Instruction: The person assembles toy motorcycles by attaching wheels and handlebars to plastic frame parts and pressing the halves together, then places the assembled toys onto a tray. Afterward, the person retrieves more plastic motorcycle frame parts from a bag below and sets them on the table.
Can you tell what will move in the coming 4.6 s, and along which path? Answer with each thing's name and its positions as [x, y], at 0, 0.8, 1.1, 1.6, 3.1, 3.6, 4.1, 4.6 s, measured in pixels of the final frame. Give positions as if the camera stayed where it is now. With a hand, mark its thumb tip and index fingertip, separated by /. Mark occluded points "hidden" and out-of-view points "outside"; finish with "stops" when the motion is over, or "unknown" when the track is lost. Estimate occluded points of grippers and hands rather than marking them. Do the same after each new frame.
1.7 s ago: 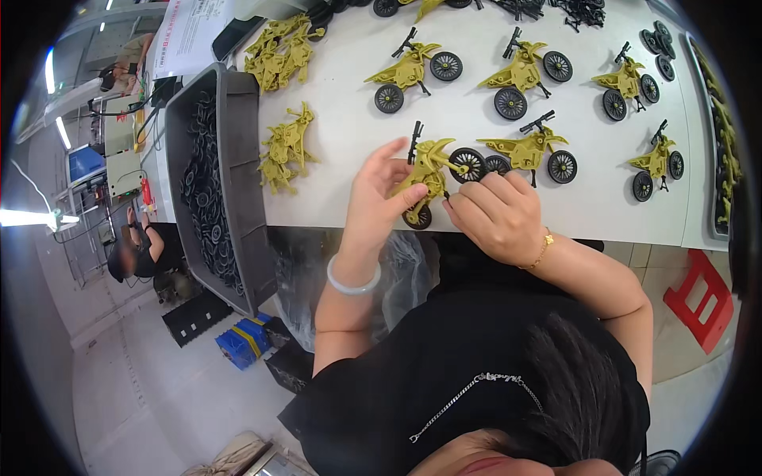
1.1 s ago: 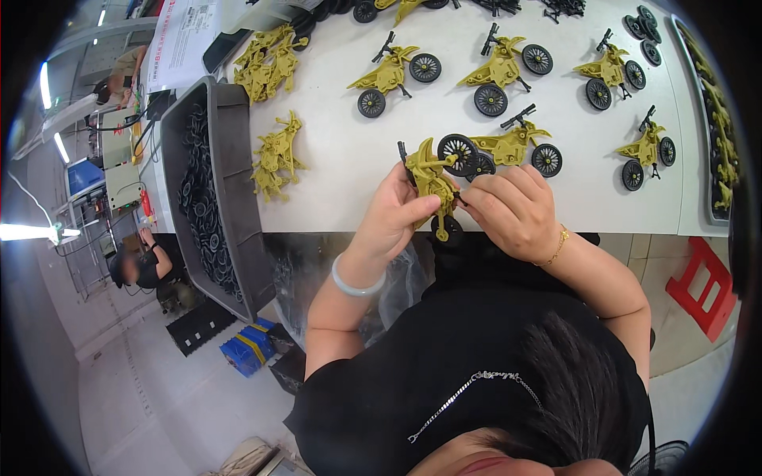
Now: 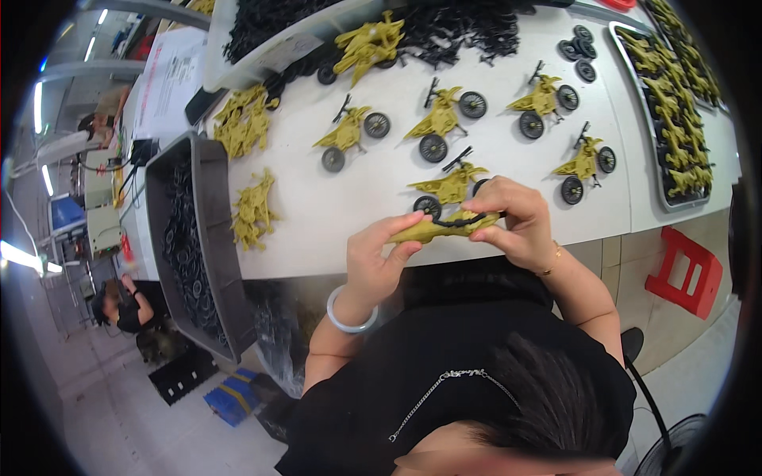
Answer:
yellow toy motorcycle: [450, 224] [676, 57] [639, 45] hidden hidden hidden hidden hidden
yellow plastic frame half: hidden hidden hidden hidden [327, 205] [342, 212] [445, 187] [443, 188]
left hand: [418, 244]/[416, 217] [450, 198]/[453, 177] [440, 197]/[442, 182] [283, 193]/[273, 188] [348, 231]/[324, 213] [354, 235]/[334, 210] [435, 215]/[439, 189] [442, 214]/[441, 192]
right hand: [465, 243]/[465, 209] [675, 65]/[666, 57] [652, 46]/[651, 50] [689, 85]/[685, 75] [460, 221]/[470, 218] stops

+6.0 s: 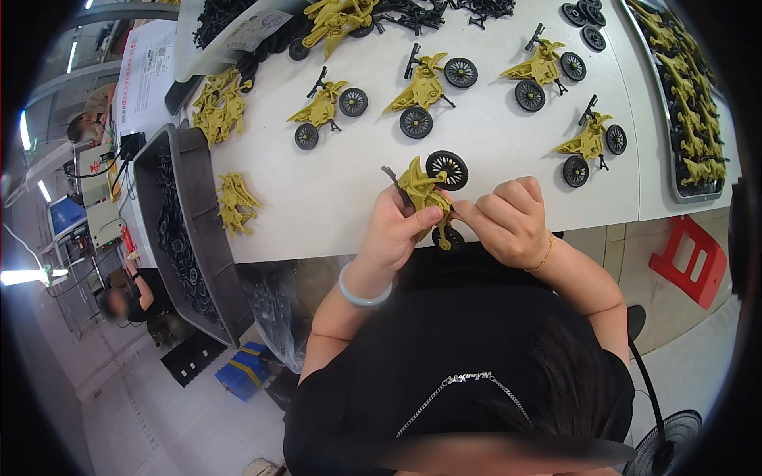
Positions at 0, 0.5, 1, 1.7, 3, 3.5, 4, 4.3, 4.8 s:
yellow toy motorcycle: [427, 198] [431, 201] [435, 209] [485, 202] hidden hidden hidden hidden hidden
yellow toy motorcycle: [424, 89] [424, 89] [424, 89] [424, 89] [424, 89] [424, 89] [439, 111] [454, 140] [463, 142]
yellow plastic frame half: [425, 195] [429, 199] [433, 207] [482, 207] hidden hidden hidden hidden hidden
yellow plastic frame half: hidden hidden hidden hidden hidden [234, 200] [358, 178] [359, 178] [459, 138]
left hand: [439, 209]/[438, 187] [440, 218]/[447, 193] [445, 229]/[447, 192] [444, 224]/[448, 193] [271, 195]/[252, 190] [240, 197]/[236, 195] [345, 194]/[335, 182] [365, 202]/[346, 177] [461, 174]/[451, 141]
right hand: [473, 223]/[463, 207] [479, 230]/[463, 214] [466, 233]/[467, 221] [506, 214]/[503, 183] unknown

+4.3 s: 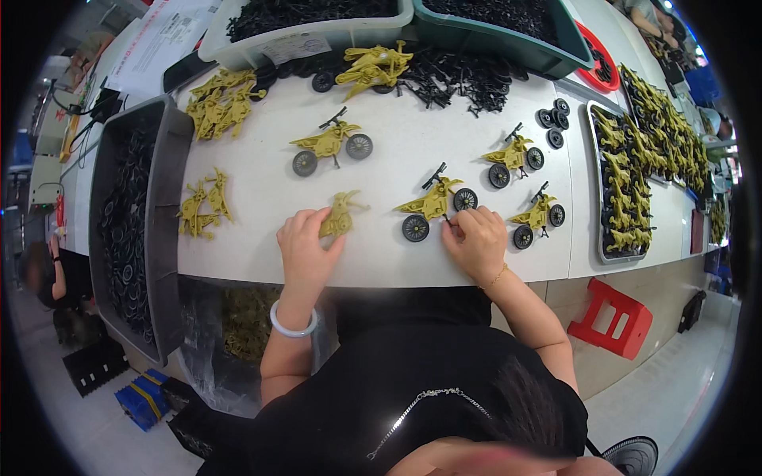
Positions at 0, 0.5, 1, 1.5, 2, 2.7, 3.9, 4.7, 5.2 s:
yellow toy motorcycle: [433, 201] [440, 204] [438, 205] [434, 215] [434, 225] [437, 231] [453, 244] hidden hidden
yellow plastic frame half: [338, 217] [439, 200] [439, 202] [432, 213] [431, 223] [434, 229] [451, 248] hidden hidden
left hand: [338, 240]/[327, 212] [433, 230]/[433, 201] [431, 225]/[430, 203] [428, 233]/[422, 202] [438, 239]/[441, 221] [442, 244]/[443, 228] [410, 255]/[417, 232] [418, 252]/[420, 231] [230, 212]/[214, 203]
right hand: [449, 225]/[458, 232] [447, 228]/[455, 233] [447, 228]/[456, 234] [457, 238]/[457, 230] [463, 257]/[456, 238] [457, 259]/[462, 249] [470, 254]/[474, 237] [646, 168]/[645, 163] [637, 172]/[639, 161]

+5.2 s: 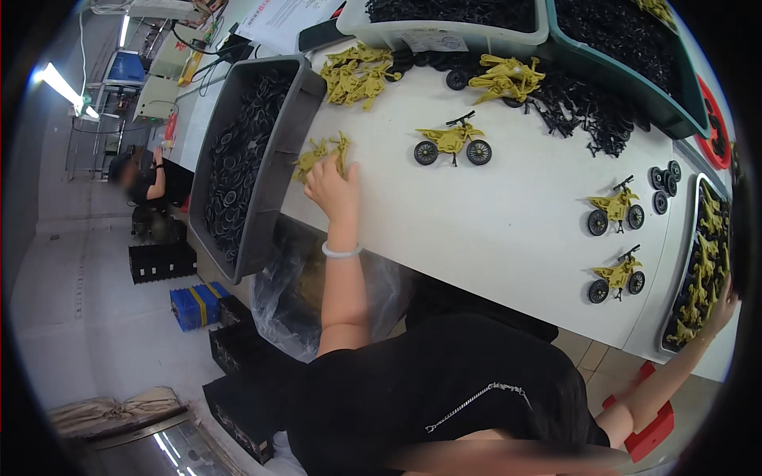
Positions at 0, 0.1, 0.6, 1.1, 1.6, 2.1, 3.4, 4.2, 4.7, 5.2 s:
yellow toy motorcycle: [451, 139] [451, 139] [460, 138] [503, 235] [510, 245] [509, 242] [505, 258] [535, 270] hidden hidden
yellow plastic frame half: [338, 155] [351, 149] [391, 183] [408, 186] [510, 243] [506, 240] [499, 259] [524, 273] hidden hidden
left hand: [357, 167]/[345, 154] [356, 167]/[345, 156] [393, 201]/[380, 186] [411, 206]/[400, 184] [494, 260]/[504, 233] [495, 259]/[498, 234] [505, 278]/[509, 256] [489, 263]/[498, 251] [483, 264]/[492, 246] [331, 162]/[316, 150]
right hand: [728, 286]/[733, 275] [715, 282]/[720, 269] [469, 165]/[479, 164] [516, 256]/[525, 265] [509, 269]/[517, 277] [509, 269]/[516, 273] [522, 286]/[534, 272] [540, 276]/[550, 259] unknown

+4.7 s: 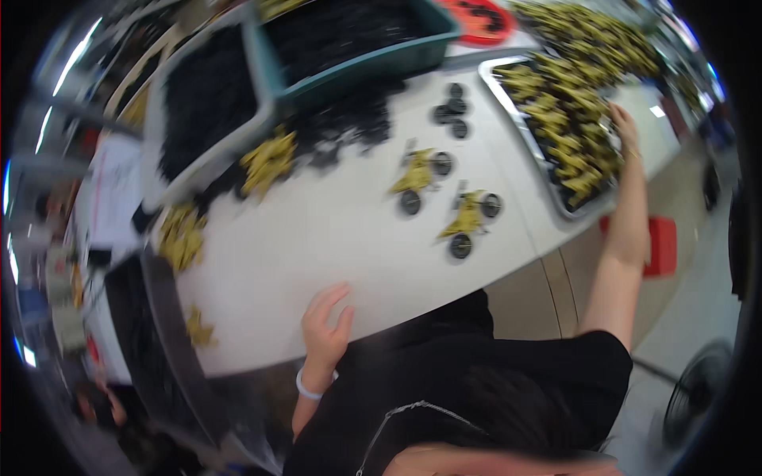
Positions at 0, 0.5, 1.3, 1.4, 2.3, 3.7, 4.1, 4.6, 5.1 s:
yellow toy motorcycle: [417, 176] [417, 176] [395, 210] [386, 221] [365, 255] [350, 278] [347, 281] [355, 291] [382, 277]
yellow plastic frame half: hidden [204, 309] [294, 271] [293, 273] [369, 253] [357, 279] [354, 282] [364, 294] [394, 282]
left hand: [352, 309]/[347, 291] [211, 318]/[195, 315] [300, 288]/[282, 274] [301, 290]/[284, 275] [367, 273]/[358, 255] [365, 288]/[368, 277] [364, 295]/[365, 273] [382, 306]/[370, 281] [361, 296]/[359, 278]
right hand: [610, 106]/[607, 105] [603, 126]/[597, 112] [419, 223]/[428, 224] [412, 234]/[421, 234] [387, 272]/[394, 272] [393, 294]/[382, 285] [389, 298]/[379, 288] [388, 295]/[389, 279] [404, 282]/[399, 261]

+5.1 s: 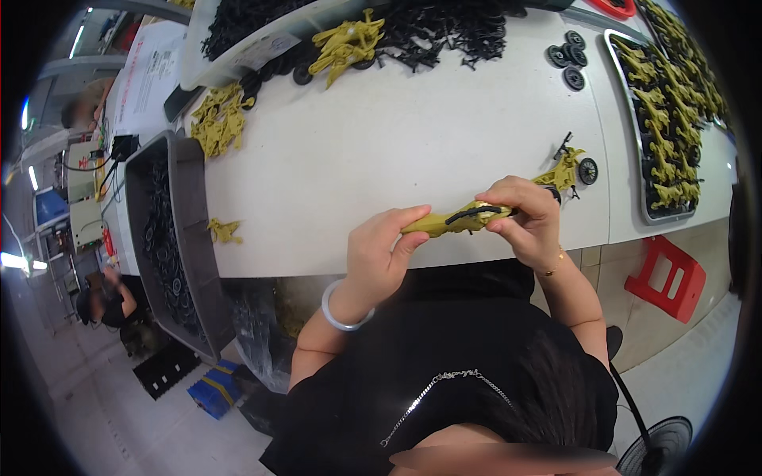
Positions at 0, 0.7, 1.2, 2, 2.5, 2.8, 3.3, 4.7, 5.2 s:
yellow toy motorcycle: [564, 174] [564, 174] [564, 174] [477, 175] [446, 190] [449, 187] [451, 185] [436, 220] [457, 224]
yellow plastic frame half: [224, 231] [224, 231] [221, 229] [312, 175] [448, 186] [448, 184] [447, 183] [427, 221] [454, 231]
left hand: [420, 232]/[422, 210] [368, 215]/[373, 202] [236, 232]/[229, 224] [308, 197]/[287, 171] [436, 213]/[433, 187] [441, 211]/[443, 189] [441, 213]/[444, 195] [441, 238]/[440, 213] [438, 249]/[431, 208]
right hand: [477, 228]/[475, 201] [694, 162]/[691, 155] [646, 163]/[651, 146] [497, 195]/[508, 201] [467, 208]/[477, 213] [464, 209]/[475, 217] [464, 211]/[476, 216] [464, 244]/[463, 230] [476, 237]/[476, 211]

